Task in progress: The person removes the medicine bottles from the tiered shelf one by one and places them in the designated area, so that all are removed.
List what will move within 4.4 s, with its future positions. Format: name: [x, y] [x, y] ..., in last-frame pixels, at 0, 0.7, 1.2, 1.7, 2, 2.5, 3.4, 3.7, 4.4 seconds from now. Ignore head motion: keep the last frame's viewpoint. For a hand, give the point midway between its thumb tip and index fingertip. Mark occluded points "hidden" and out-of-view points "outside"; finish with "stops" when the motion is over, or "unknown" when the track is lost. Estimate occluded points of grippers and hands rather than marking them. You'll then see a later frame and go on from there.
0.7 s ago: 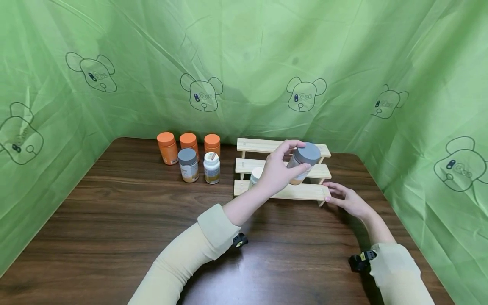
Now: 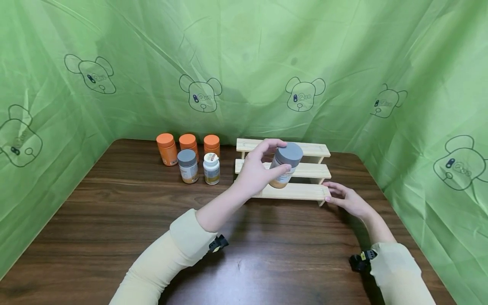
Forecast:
gray-lidded medicine bottle: [284, 165] [262, 162] [240, 164] [215, 165] [197, 163] [174, 160] [161, 162] [163, 166] [162, 167]
left hand: [288, 155] [261, 152] [236, 154] [209, 154] [190, 153] [165, 151] [152, 155] [155, 158] [156, 158]

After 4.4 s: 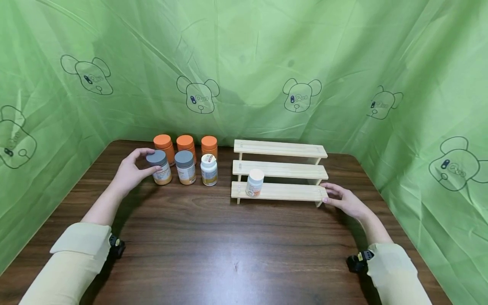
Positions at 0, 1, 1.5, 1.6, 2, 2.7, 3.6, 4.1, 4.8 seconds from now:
left hand: [153, 159] [178, 154] [203, 159] [211, 160] [231, 163] [250, 168] [255, 177] [255, 178] [247, 179]

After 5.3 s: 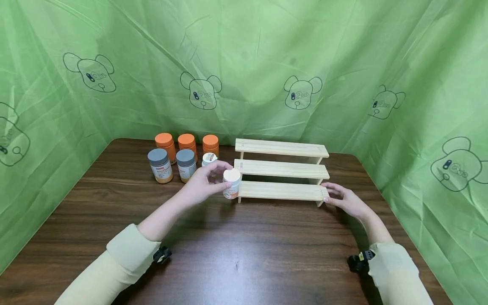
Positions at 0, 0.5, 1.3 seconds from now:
small white bottle with orange label: [232, 184] [216, 184] [210, 188]
left hand: [230, 177] [214, 179] [206, 183]

